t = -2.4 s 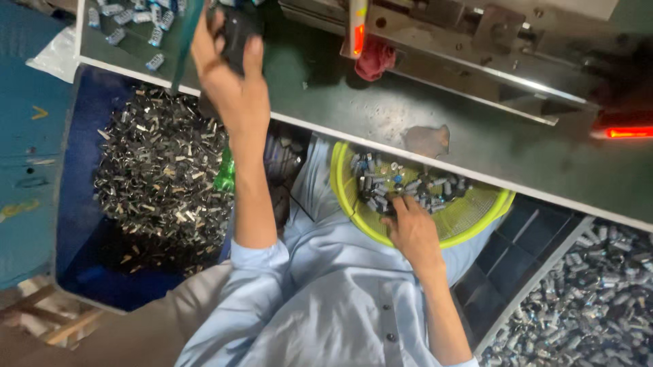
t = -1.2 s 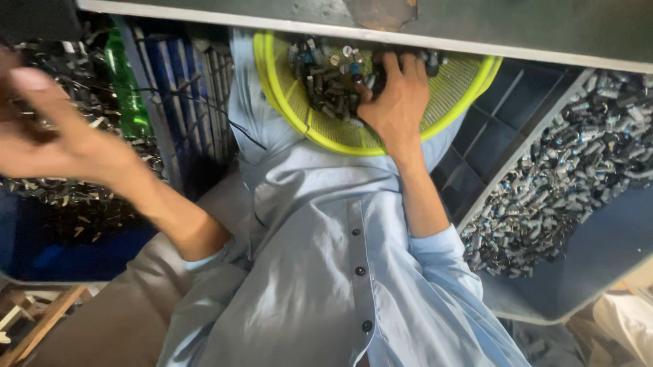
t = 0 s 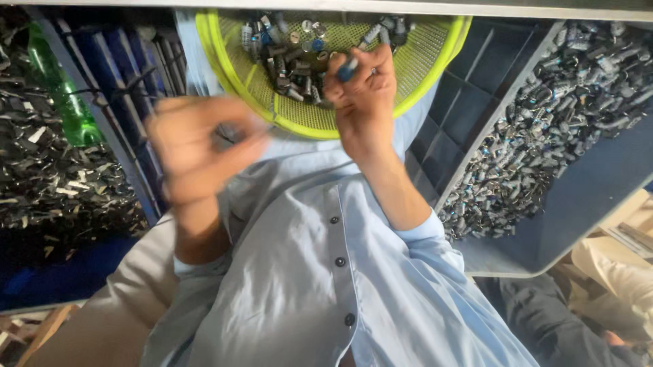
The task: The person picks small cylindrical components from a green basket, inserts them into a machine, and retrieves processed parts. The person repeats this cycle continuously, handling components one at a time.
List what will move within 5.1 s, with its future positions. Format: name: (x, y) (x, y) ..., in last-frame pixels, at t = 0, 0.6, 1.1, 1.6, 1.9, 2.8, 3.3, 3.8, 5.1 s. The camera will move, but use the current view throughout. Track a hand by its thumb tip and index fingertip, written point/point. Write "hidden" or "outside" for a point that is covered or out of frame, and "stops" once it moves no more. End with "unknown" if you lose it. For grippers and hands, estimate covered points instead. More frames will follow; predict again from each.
left hand: (257, 123)/(251, 110) (282, 55)/(298, 26) (220, 89)/(211, 64) (20, 2)/outside (28, 56)/outside outside (8, 189)/outside (14, 178)/(20, 177) unknown

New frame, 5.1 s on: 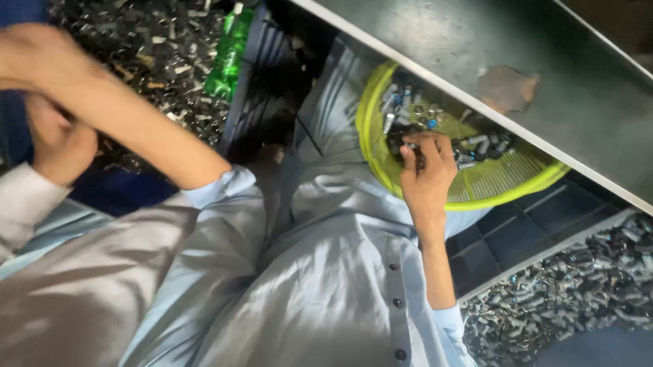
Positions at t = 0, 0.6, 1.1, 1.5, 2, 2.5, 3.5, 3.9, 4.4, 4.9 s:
small grey and blue cylinder: (411, 147) (422, 137) (435, 143) (522, 148) hidden hidden hidden hidden hidden hidden
small grey and blue cylinder: hidden hidden hidden hidden (438, 126) (445, 117) (532, 148) outside hidden hidden
right hand: (406, 150)/(408, 142) (433, 143)/(434, 145) (428, 152)/(457, 141) (544, 147)/(535, 129) outside (600, 93)/(618, 81) (532, 136)/(562, 151) outside outside (406, 167)/(421, 142)

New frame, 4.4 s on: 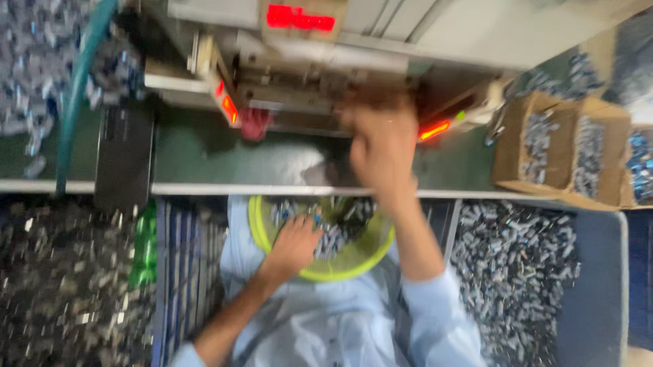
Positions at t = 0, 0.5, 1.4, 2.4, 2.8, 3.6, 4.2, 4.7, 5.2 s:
left hand: (309, 242)/(314, 234) (291, 248)/(296, 231) (316, 241)/(309, 224) outside (294, 185)/(288, 184) outside outside (316, 221)/(314, 216) (308, 232)/(312, 227)
right hand: (357, 139)/(345, 126) (319, 260)/(316, 235) (326, 241)/(317, 223) (326, 247)/(318, 235) (329, 254)/(319, 237) (311, 206)/(322, 194) (310, 192)/(315, 183) (328, 224)/(330, 217) (326, 227)/(337, 217)

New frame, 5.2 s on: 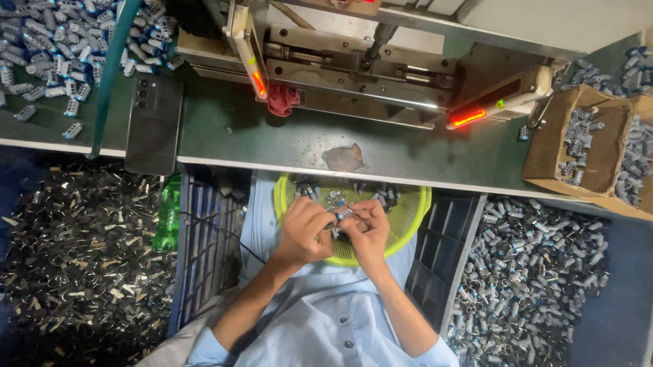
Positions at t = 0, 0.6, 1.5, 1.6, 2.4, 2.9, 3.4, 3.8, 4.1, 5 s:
small grey and blue cylinder: (344, 214) (379, 98) hidden hidden hidden hidden hidden hidden hidden hidden
small grey and blue cylinder: hidden hidden (327, 204) (332, 204) (375, 108) (366, 61) (366, 61) hidden hidden hidden
left hand: (326, 224)/(330, 218) (325, 208)/(332, 217) (322, 211)/(319, 203) (326, 210)/(323, 203) (332, 228)/(327, 214) (330, 233)/(326, 219) (332, 233)/(327, 218) (330, 233)/(328, 219) (322, 232)/(326, 223) (318, 229)/(323, 215)
right hand: (343, 219)/(355, 209) (385, 105)/(391, 87) (333, 210)/(333, 205) (336, 209)/(340, 199) (376, 111)/(387, 107) (383, 63)/(383, 58) (379, 67)/(376, 63) (374, 99)/(383, 84) (341, 205)/(338, 199) (346, 244)/(339, 232)

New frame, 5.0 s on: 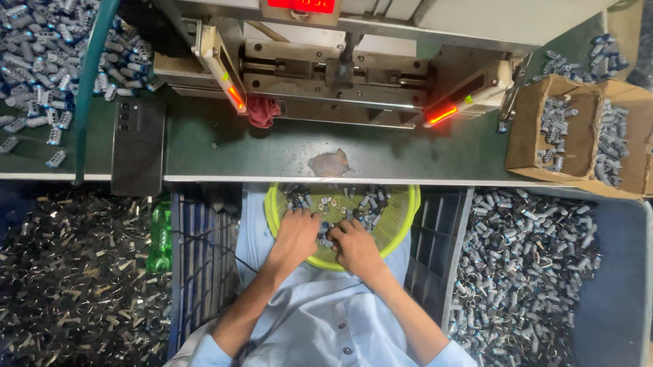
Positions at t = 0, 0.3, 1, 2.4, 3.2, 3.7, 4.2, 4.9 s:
small grey and blue cylinder: hidden hidden hidden (353, 125) (344, 70) hidden hidden hidden
small grey and blue cylinder: hidden hidden hidden hidden hidden hidden (333, 207) (344, 79)
left hand: (310, 235)/(315, 221) (313, 239)/(313, 228) (327, 239)/(326, 226) (309, 218)/(310, 211) (325, 213)/(326, 220) (310, 217)/(311, 220) (316, 223)/(323, 216) (327, 241)/(320, 218)
right hand: (340, 248)/(332, 237) (353, 230)/(354, 206) (365, 242)/(356, 221) (360, 130)/(367, 122) (356, 77)/(351, 61) (320, 211)/(316, 201) (334, 214)/(341, 202) (356, 90)/(354, 77)

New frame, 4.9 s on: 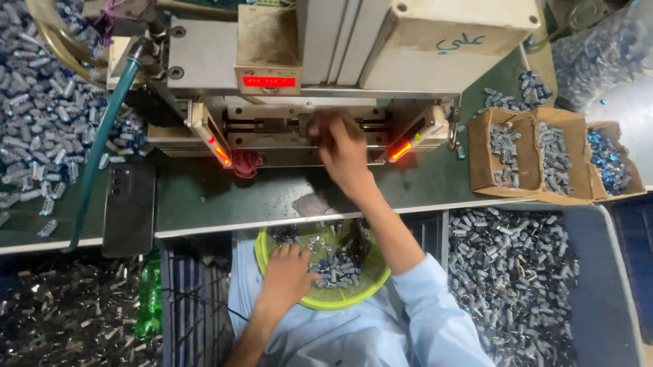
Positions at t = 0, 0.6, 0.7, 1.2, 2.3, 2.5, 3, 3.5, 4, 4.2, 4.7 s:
small grey and blue cylinder: hidden hidden hidden hidden (326, 246) (339, 229) (333, 188) (313, 244) (305, 244) (323, 195) (319, 126)
left hand: (316, 279)/(308, 257) (304, 283)/(299, 261) (304, 285)/(298, 257) (302, 271)/(302, 264) (311, 256)/(314, 250) (308, 259)/(311, 251) (295, 243)/(301, 245) (309, 256)/(305, 240) (300, 257)/(295, 245) (291, 256)/(289, 243) (296, 257)/(297, 257)
right hand: (325, 137)/(321, 127) (325, 203)/(319, 199) (319, 245)/(315, 241) (339, 275)/(335, 259) (329, 247)/(335, 240) (341, 227)/(351, 228) (331, 193)/(347, 183) (314, 250)/(321, 236) (303, 247)/(311, 235) (325, 193)/(336, 185) (333, 121)/(325, 116)

